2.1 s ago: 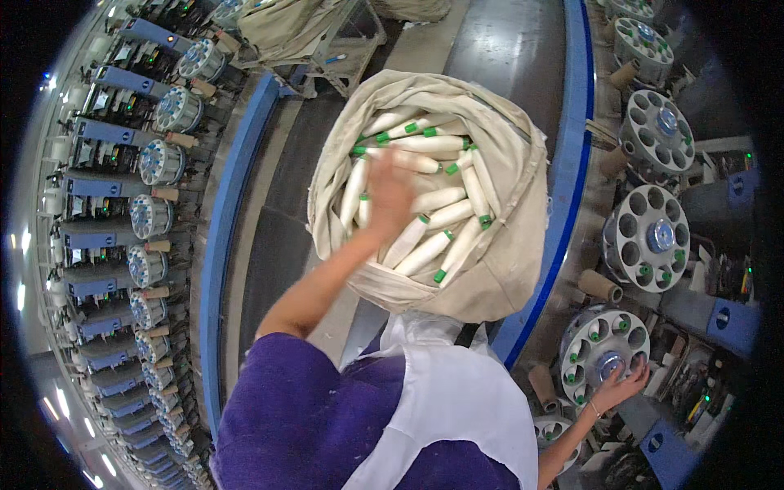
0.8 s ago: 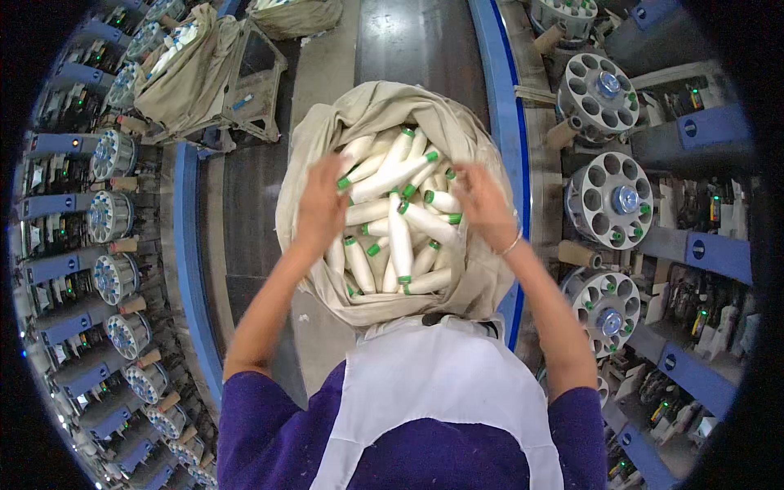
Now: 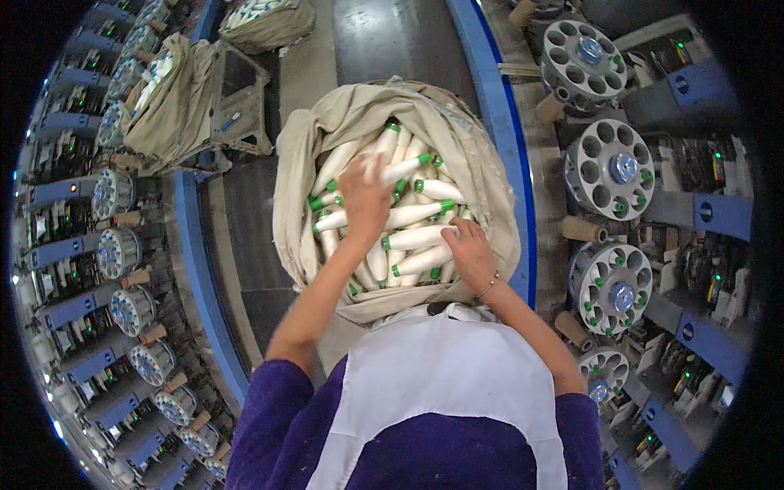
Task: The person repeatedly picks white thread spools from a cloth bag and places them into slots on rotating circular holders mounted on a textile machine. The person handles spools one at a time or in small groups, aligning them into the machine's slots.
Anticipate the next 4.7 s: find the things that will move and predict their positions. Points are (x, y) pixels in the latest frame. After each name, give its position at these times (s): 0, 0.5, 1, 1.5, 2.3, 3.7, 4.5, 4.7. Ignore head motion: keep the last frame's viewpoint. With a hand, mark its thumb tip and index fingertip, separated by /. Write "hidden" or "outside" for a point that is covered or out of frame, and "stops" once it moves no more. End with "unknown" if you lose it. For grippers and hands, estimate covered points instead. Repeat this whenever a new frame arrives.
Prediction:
bunch of white thread spools: hidden (367, 184) (345, 156) (352, 188) (450, 173) (565, 127) (609, 123) (594, 104)
white thread spool with green tip: (423, 261) (423, 261) (423, 267) (461, 248) (586, 184) hidden hidden hidden
left hand: (383, 189)/(373, 164) (406, 211)/(413, 196) (395, 156)/(402, 145) (403, 184)/(399, 170) (484, 162)/(472, 139) (600, 88)/(589, 90) (641, 101)/(630, 91) (632, 73)/(614, 65)
right hand: (459, 244)/(452, 235) (457, 251)/(465, 242) (456, 267)/(459, 254) (448, 257)/(453, 239) (600, 183)/(570, 171) (619, 169)/(602, 154) (658, 162)/(637, 134) (610, 137)/(596, 133)

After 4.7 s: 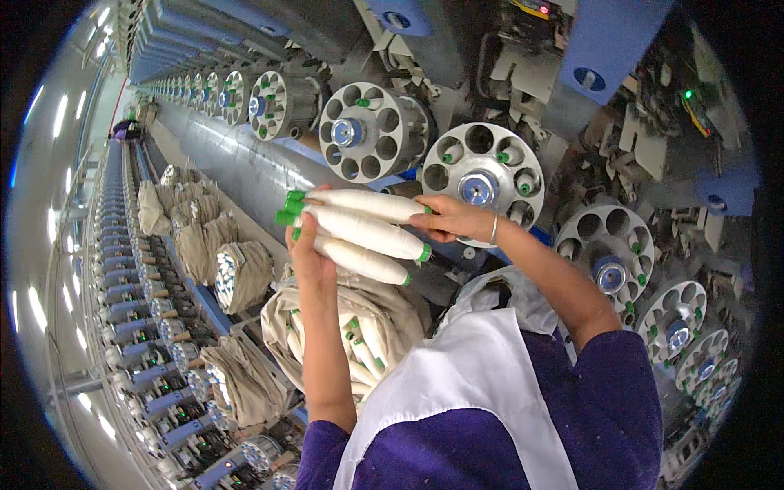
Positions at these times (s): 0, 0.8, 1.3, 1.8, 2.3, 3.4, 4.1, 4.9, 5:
bunch of white thread spools: (363, 233) (378, 265) (380, 309) (378, 270) (396, 238) (398, 233) (356, 269) (373, 271) (373, 273)
left hand: (314, 212)/(323, 191) (338, 261)/(340, 246) (371, 292)/(372, 275) (352, 263)/(352, 239) (387, 223)/(379, 213) (380, 219)/(374, 208) (308, 250)/(307, 246) (320, 268)/(323, 263) (320, 265)/(322, 261)
right hand: (409, 220)/(409, 215) (446, 193)/(446, 192) (410, 196)/(416, 229) (410, 235)/(399, 220) (413, 187)/(414, 192) (420, 176)/(420, 177) (387, 265)/(395, 249) (425, 219)/(430, 229) (432, 223)/(441, 222)

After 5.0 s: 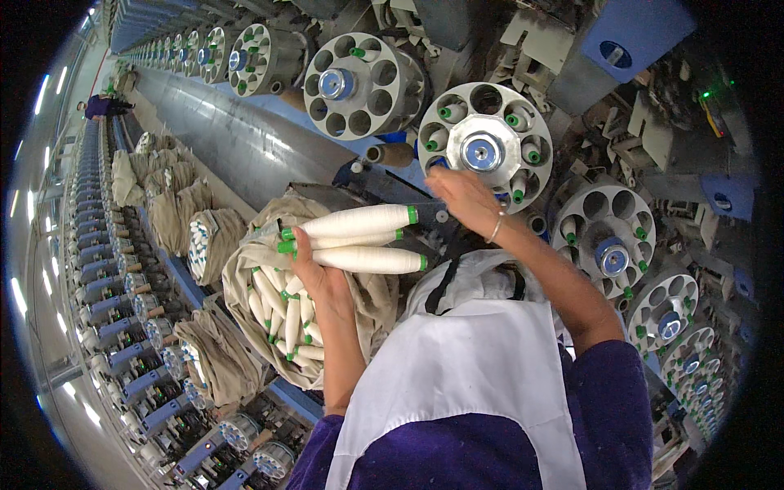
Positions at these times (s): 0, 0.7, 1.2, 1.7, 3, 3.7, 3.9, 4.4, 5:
bunch of white thread spools: (358, 240) (393, 221) (369, 239) (385, 225) (350, 238) (419, 207) (442, 198) hidden hidden
left hand: (299, 229)/(301, 225) (348, 183)/(351, 180) (316, 223)/(323, 221) (334, 204)/(341, 202) (270, 237)/(279, 226) (346, 184)/(361, 192) (409, 166)/(417, 177) (516, 201)/(486, 167) (282, 339)/(290, 334)
right hand: (428, 185)/(438, 186) (416, 184)/(406, 176) (461, 165)/(463, 180) (474, 195)/(485, 190) (455, 156)/(453, 178) (474, 209)/(482, 205) (499, 174)/(502, 176) (534, 155)/(534, 153) (518, 121)/(516, 110)

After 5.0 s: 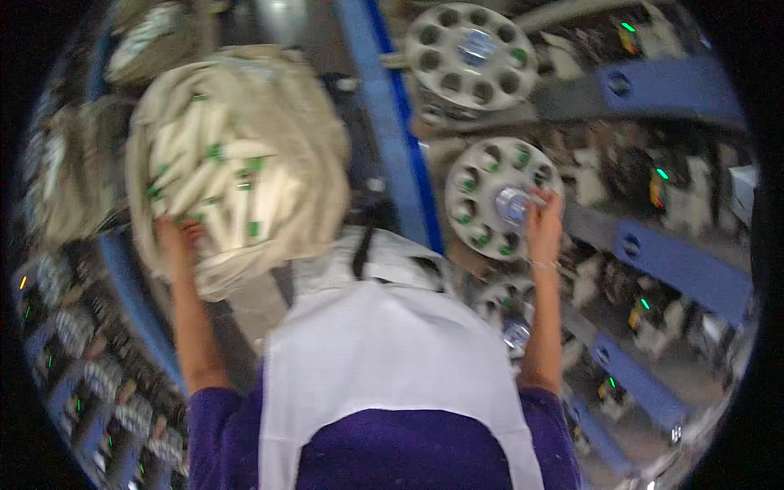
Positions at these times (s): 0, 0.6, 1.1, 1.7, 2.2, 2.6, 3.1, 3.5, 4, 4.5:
bunch of white thread spools: hidden hidden (200, 308) (199, 231) (184, 220) (203, 184) (325, 116) (391, 77) (536, 10) outside
pair of white thread spools: hidden hidden (253, 179) (253, 179) (240, 183) (331, 109) (397, 125) (469, 111) hidden hidden
left hand: (170, 212)/(178, 210) (155, 199)/(143, 183) (227, 265)/(226, 257) (236, 240)/(246, 235) (220, 241)/(223, 234) (220, 159)/(229, 139) (358, 62)/(366, 73) (426, 31)/(424, 36) outside outside
right hand: (539, 204)/(542, 196) (522, 220)/(535, 216) (553, 213)/(548, 211) (266, 223)/(252, 220) (274, 200)/(257, 194) (359, 104)/(362, 97) (379, 124)/(373, 113) (418, 126)/(437, 122) (556, 31)/(502, 39) (580, 93)/(568, 97)

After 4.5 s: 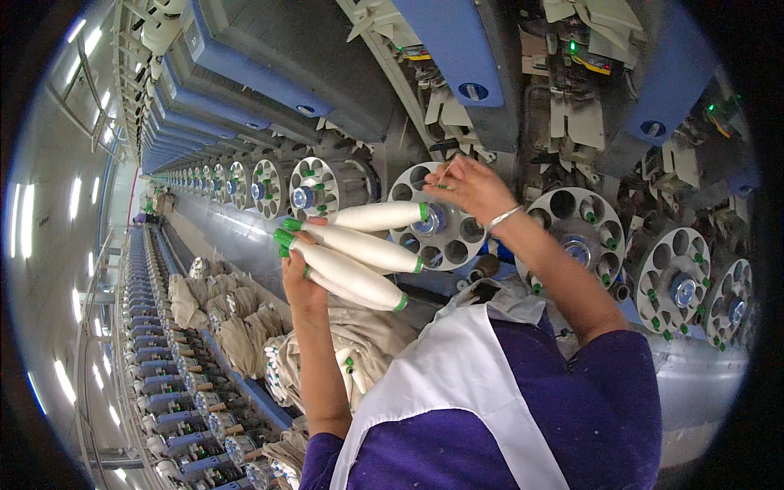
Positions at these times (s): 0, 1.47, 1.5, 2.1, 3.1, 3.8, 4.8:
bunch of white thread spools: (355, 251) (357, 283) (359, 284) (408, 271) (382, 294) (388, 295) (373, 301)
left hand: (291, 254)/(308, 241) (309, 270)/(320, 261) (309, 273)/(319, 264) (371, 254)/(371, 246) (331, 288)/(346, 282) (341, 280)/(353, 277) (324, 291)/(332, 285)
right hand: (460, 153)/(461, 174) (419, 263)/(427, 270) (423, 260)/(431, 267) (482, 232)/(489, 227) (416, 278)/(422, 290) (423, 268)/(431, 266) (415, 281)/(423, 282)

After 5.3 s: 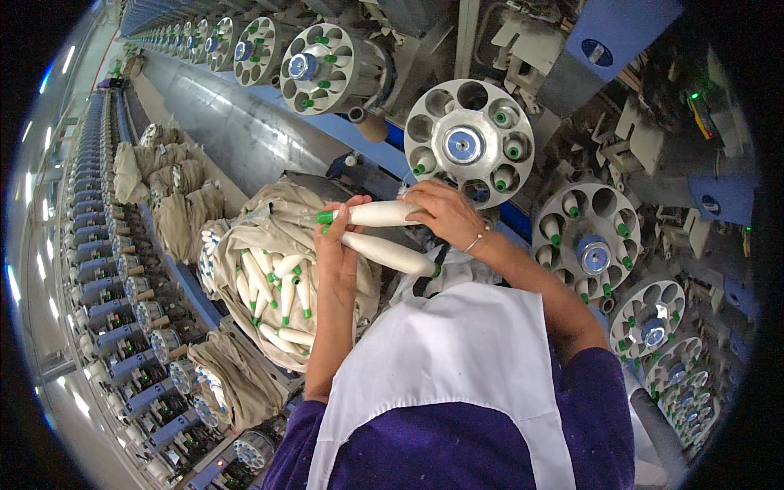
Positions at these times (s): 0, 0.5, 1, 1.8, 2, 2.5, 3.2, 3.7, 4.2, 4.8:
bunch of white thread spools: (382, 233) (411, 213) (388, 230) (385, 222) (375, 222) (397, 223) hidden hidden hidden hidden
left hand: (347, 208)/(343, 206) (397, 188)/(388, 180) (348, 195)/(341, 189) (311, 210)/(322, 205) (297, 208)/(310, 203) (326, 195)/(336, 193) (417, 205)/(399, 188) (308, 288)/(299, 284) (280, 320)/(281, 306) (279, 262)/(280, 250)
right hand: (410, 214)/(413, 201) (443, 179)/(442, 179) (400, 230)/(401, 219) (462, 175)/(453, 173) (437, 221)/(437, 226) (504, 122)/(499, 136) (465, 149)/(462, 141) (474, 150)/(457, 130) (421, 147)/(386, 129) (188, 293)/(171, 285)

